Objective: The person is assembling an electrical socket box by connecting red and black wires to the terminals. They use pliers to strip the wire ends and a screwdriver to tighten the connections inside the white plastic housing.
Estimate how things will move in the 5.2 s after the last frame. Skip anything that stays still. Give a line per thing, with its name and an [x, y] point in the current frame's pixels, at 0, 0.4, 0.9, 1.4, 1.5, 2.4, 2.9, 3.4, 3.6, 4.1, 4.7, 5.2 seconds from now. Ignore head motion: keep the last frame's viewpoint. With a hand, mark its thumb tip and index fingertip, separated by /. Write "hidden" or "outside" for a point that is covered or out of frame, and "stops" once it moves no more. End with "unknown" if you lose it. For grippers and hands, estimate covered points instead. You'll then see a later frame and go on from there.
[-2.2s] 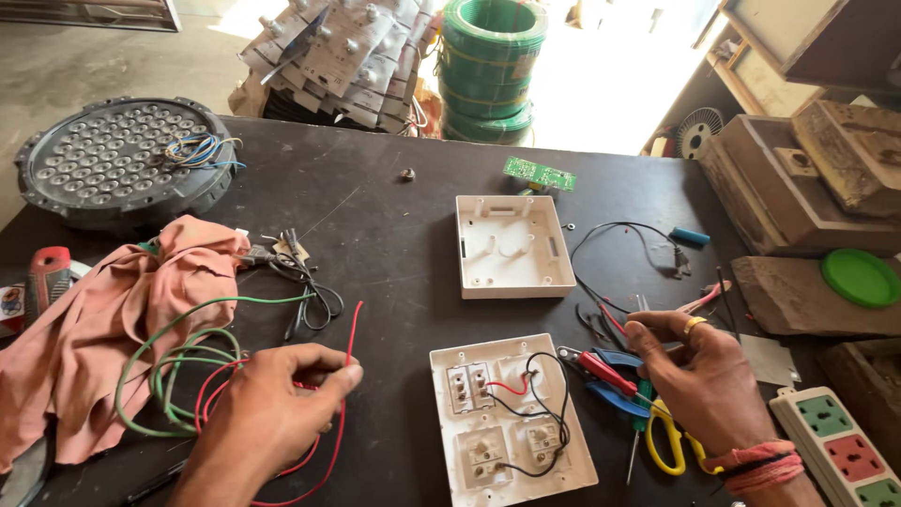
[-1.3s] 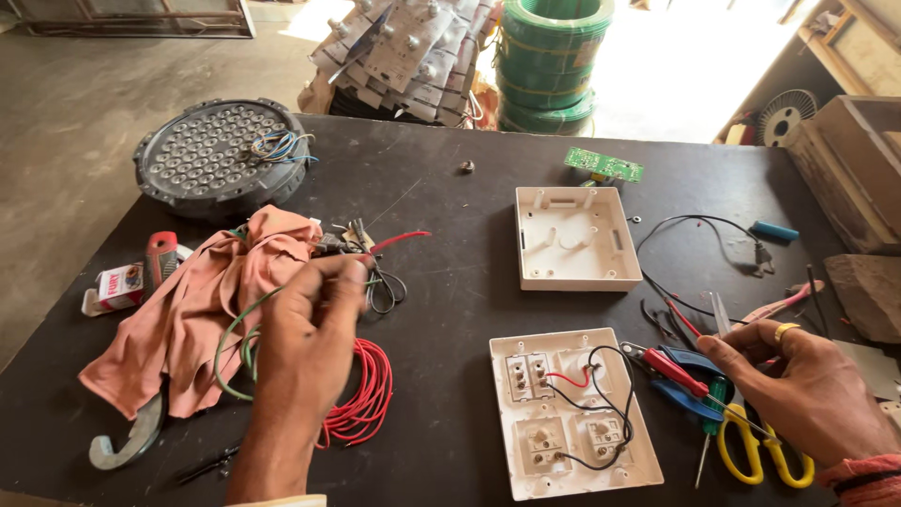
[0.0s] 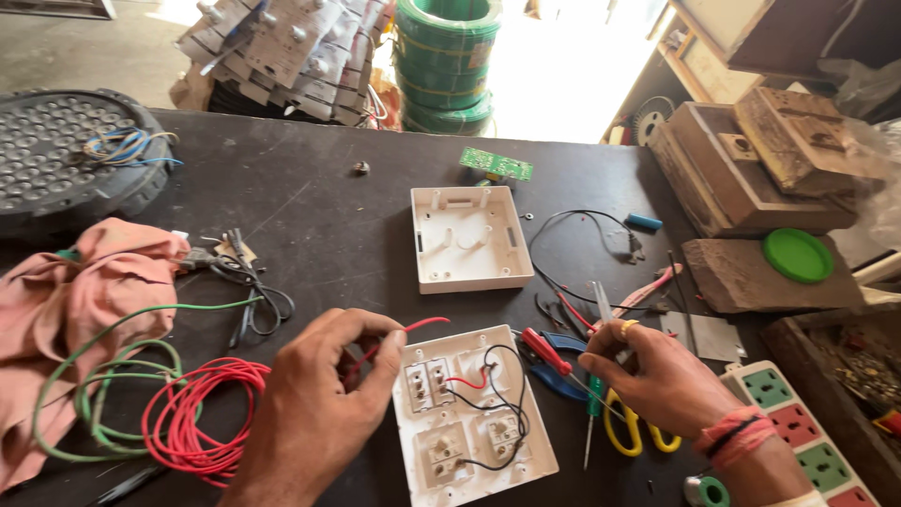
coiled red wire: [208, 418] [210, 418] [217, 424] [230, 431] [230, 418] [244, 421] [248, 421] [247, 422] [250, 423] [265, 419] stops
blue-handled wire stripper pliers: [560, 363] [560, 363] [555, 361] [614, 317] [603, 302] [522, 360] [518, 361] [521, 361] [529, 354] [630, 297] [528, 349] [524, 349]
red-handled screwdriver: [555, 359] [578, 317] [613, 310] stops
left hand: [398, 341]/[392, 333] [415, 355]/[404, 353] [419, 379]/[411, 374] [443, 363]/[461, 363] [449, 342]/[451, 355] [471, 343]/[486, 333] [472, 341]/[484, 333] [485, 340]/[490, 338] [490, 342]/[495, 344] [492, 355]/[493, 352] [494, 351]/[496, 340] [500, 351]/[498, 338]
right hand: [575, 366]/[591, 368] [585, 348]/[597, 342] [546, 392]/[564, 331] [642, 308]/[596, 316] [642, 290]/[584, 319] [505, 363]/[507, 296] [505, 365]/[513, 320] [507, 357]/[516, 327] [516, 349]/[519, 319] [628, 297]/[607, 294] [523, 357]/[520, 305] [520, 358]/[518, 316]

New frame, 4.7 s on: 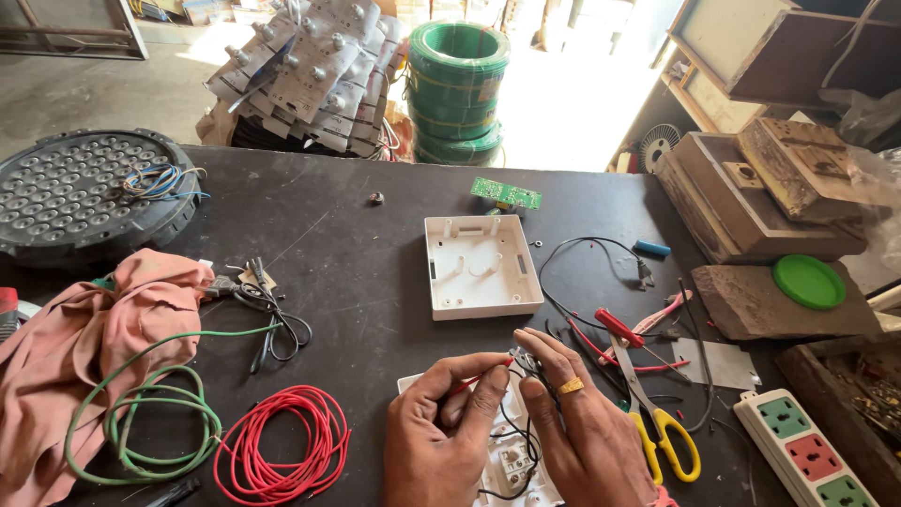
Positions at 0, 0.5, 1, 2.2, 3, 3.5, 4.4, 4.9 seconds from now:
coiled red wire: [283, 445] [283, 444] [283, 441] [281, 442] [302, 456] [292, 468] [295, 464] [283, 463]
blue-handled wire stripper pliers: [535, 373] [531, 374] [601, 322] [536, 373] [616, 373] stops
left hand: [501, 376]/[503, 365] [507, 376]/[505, 363] [509, 385]/[511, 374] [509, 384]/[504, 359] [489, 380]/[492, 372] [483, 475]/[483, 461] [485, 488]/[489, 473] [476, 489]/[474, 476]
right hand: [530, 382]/[526, 330] [527, 383]/[524, 340] [593, 339]/[581, 325] [536, 375]/[540, 374] [593, 360]/[612, 361] [548, 461]/[539, 448] [512, 479]/[521, 477] [524, 501]/[508, 469]

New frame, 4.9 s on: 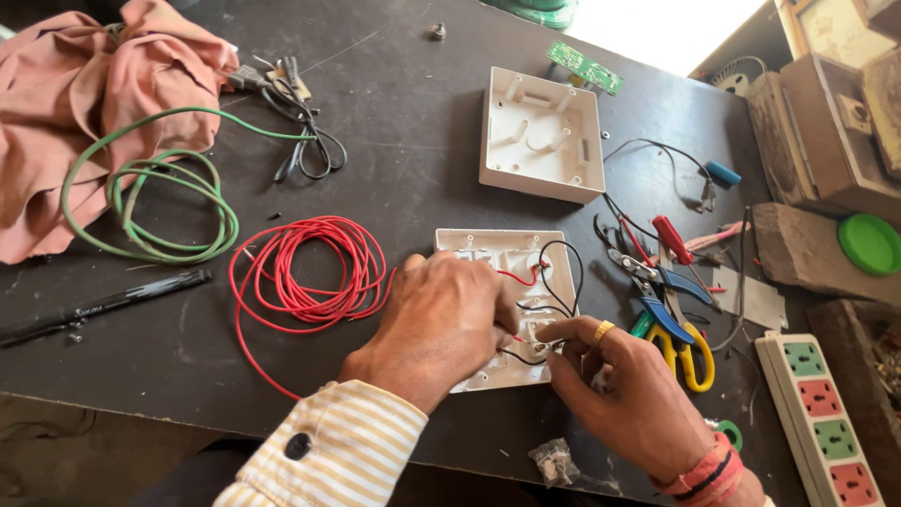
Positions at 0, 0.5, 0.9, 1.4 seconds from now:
left hand: [510, 343]/[509, 332] [504, 332]/[507, 336] stops
right hand: [556, 365]/[543, 334] [539, 354]/[542, 335] stops

